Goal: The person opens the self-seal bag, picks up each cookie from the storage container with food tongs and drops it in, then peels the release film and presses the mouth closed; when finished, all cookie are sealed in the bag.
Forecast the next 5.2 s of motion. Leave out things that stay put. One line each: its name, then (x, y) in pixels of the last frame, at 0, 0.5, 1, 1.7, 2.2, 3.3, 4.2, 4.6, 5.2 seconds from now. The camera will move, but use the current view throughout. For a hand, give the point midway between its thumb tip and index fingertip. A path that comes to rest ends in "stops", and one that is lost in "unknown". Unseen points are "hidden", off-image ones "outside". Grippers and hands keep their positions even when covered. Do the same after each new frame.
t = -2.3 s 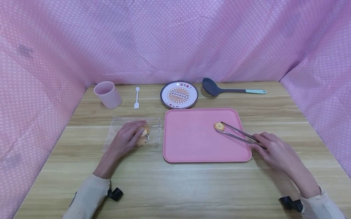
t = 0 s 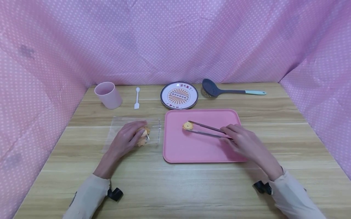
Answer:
metal food tongs: (216, 132) (205, 132) (195, 132) (182, 133) (178, 133) (172, 133) (169, 132) (171, 132) (181, 133)
round golden cookie: (188, 126) (177, 127) (167, 129) (155, 131) (151, 131) (146, 130) stops
right hand: (221, 136) (210, 135) (200, 135) (186, 136) (181, 136) (175, 136) (171, 135) (172, 135) (184, 137)

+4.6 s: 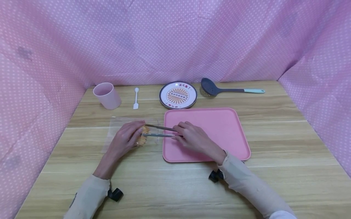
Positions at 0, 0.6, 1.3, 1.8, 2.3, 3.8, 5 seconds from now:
metal food tongs: (170, 132) (180, 133) (212, 128) (236, 125) (254, 125) (265, 134) (269, 142)
right hand: (171, 135) (183, 136) (217, 132) (240, 131) (258, 135) (270, 139) (182, 141)

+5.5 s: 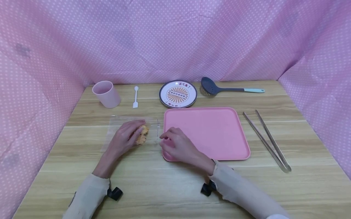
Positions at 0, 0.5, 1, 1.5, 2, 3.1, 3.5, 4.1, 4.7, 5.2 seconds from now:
clear self-seal bag with cookies: (134, 133) (134, 133) (134, 133) (134, 133) (135, 133) (139, 133) (147, 127) (162, 121) (173, 123) (177, 124)
left hand: (141, 127) (141, 127) (141, 126) (145, 112) (152, 118) (141, 109) (135, 105) (142, 99) (154, 100) (162, 101)
right hand: (158, 143) (146, 145) (146, 145) (146, 145) (147, 145) (154, 139) (164, 131) (186, 120) (201, 117) (208, 103)

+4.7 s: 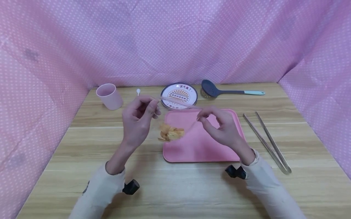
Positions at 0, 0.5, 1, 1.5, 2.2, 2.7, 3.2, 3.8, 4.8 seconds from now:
clear self-seal bag with cookies: (172, 123) (176, 124) (175, 130) (177, 132) (180, 133) (179, 133) (180, 133) (179, 130) (177, 127)
thin release film strip: hidden hidden hidden hidden hidden hidden hidden (192, 108) (214, 106)
left hand: (154, 102) (162, 103) (170, 107) (175, 111) (177, 111) (178, 113) (178, 113) (172, 113) (161, 109)
right hand: (200, 118) (207, 104) (191, 106) (177, 106) (179, 106) (183, 105) (187, 103) (201, 100) (232, 99)

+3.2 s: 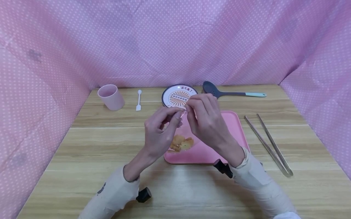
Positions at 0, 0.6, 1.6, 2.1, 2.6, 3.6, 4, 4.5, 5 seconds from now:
clear self-seal bag with cookies: (182, 134) (181, 132) (179, 128) (176, 127) (173, 126) (168, 125) (169, 127) stops
thin release film strip: hidden (193, 110) (216, 107) (224, 108) (229, 110) (245, 129) (257, 130) (265, 137) (265, 139)
left hand: (180, 114) (174, 114) (163, 110) (160, 108) (156, 107) (153, 106) (154, 108) stops
right hand: (189, 104) (203, 101) (234, 101) (245, 103) (256, 105) (266, 111) (269, 116) (266, 120) (258, 123)

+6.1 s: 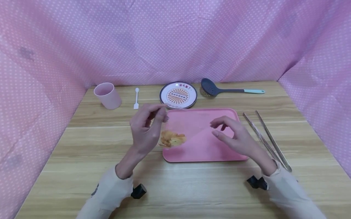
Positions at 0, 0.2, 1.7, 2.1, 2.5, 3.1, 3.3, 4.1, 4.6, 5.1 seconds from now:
clear self-seal bag with cookies: (177, 128) (179, 129) (190, 128) (190, 131) (189, 131) (191, 130) (191, 129) (189, 133) (187, 135) (182, 133)
left hand: (164, 108) (166, 108) (158, 107) (155, 109) (154, 111) (163, 112) (164, 111) (181, 112) (181, 117) (170, 114)
right hand: (213, 128) (204, 129) (218, 114) (219, 120) (217, 123) (222, 121) (220, 116) (190, 124) (190, 126) (199, 129)

